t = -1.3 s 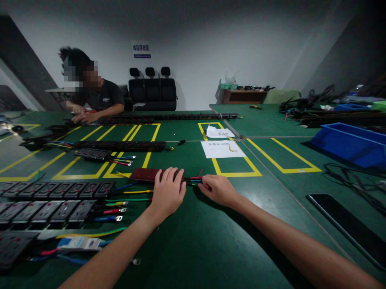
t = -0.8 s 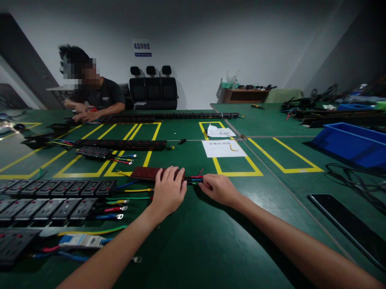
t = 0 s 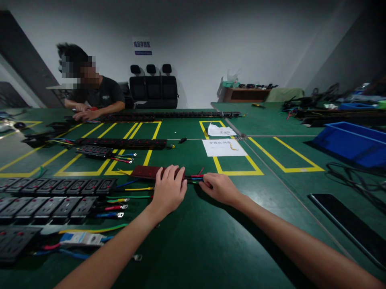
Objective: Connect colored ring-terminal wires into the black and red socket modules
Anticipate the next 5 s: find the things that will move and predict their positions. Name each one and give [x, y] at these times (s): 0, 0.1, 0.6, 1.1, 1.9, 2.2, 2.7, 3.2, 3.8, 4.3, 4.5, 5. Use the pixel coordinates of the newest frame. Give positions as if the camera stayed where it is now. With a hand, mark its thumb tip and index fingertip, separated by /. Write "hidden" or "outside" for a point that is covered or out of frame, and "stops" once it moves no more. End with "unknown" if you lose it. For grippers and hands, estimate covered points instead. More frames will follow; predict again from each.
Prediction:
left hand: [185, 180]/[185, 169] [185, 179]/[184, 169] [185, 179]/[185, 169] [185, 180]/[185, 169] [185, 180]/[185, 168] [185, 180]/[185, 168] [185, 180]/[185, 169] [185, 180]/[185, 168] [186, 180]/[185, 169] [185, 180]/[185, 169] [185, 180]/[185, 169] [167, 184]/[171, 168]
right hand: [201, 183]/[209, 188] [201, 183]/[210, 189] [201, 183]/[210, 189] [201, 183]/[210, 189] [202, 184]/[208, 188] [203, 184]/[201, 181] [202, 184]/[198, 184] [202, 184]/[198, 184] [203, 185]/[198, 183] [202, 185]/[197, 183] [203, 185]/[198, 183] [208, 170]/[208, 173]

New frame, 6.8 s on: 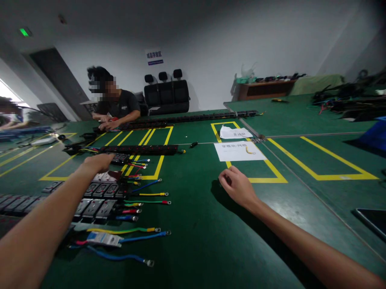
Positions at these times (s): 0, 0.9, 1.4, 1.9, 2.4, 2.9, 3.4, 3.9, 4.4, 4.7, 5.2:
short black socket module with wires: [113, 159] [121, 160] [165, 175] [179, 181] stops
left hand: [111, 168]/[115, 161] [123, 164]/[130, 155] [172, 180]/[179, 168] [191, 187]/[195, 169] [196, 187]/[195, 172] stops
right hand: [221, 176]/[221, 181] [220, 177]/[220, 182] [224, 169]/[221, 174] [225, 169]/[222, 173] [226, 170]/[224, 176] [223, 172]/[223, 177] [221, 175]/[222, 180] stops

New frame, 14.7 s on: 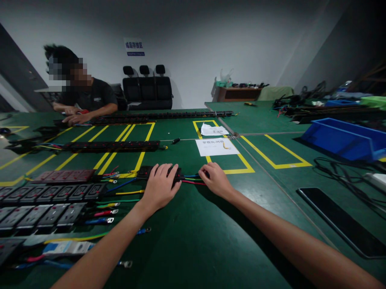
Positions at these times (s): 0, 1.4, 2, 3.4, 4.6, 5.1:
right hand: [200, 171]/[202, 177] [200, 171]/[202, 177] [200, 171]/[202, 177] [205, 167]/[201, 164] [202, 170]/[199, 175] [207, 166]/[210, 176]

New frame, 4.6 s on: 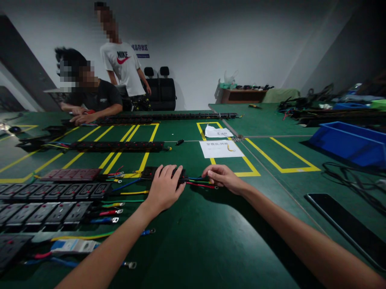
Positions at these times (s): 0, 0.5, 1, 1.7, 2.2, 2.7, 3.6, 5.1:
right hand: [207, 172]/[204, 177] [212, 168]/[214, 178] [209, 170]/[212, 179] [209, 170]/[211, 180] [209, 170]/[212, 180] [209, 170]/[212, 180] [205, 176]/[205, 171] [206, 172]/[212, 173]

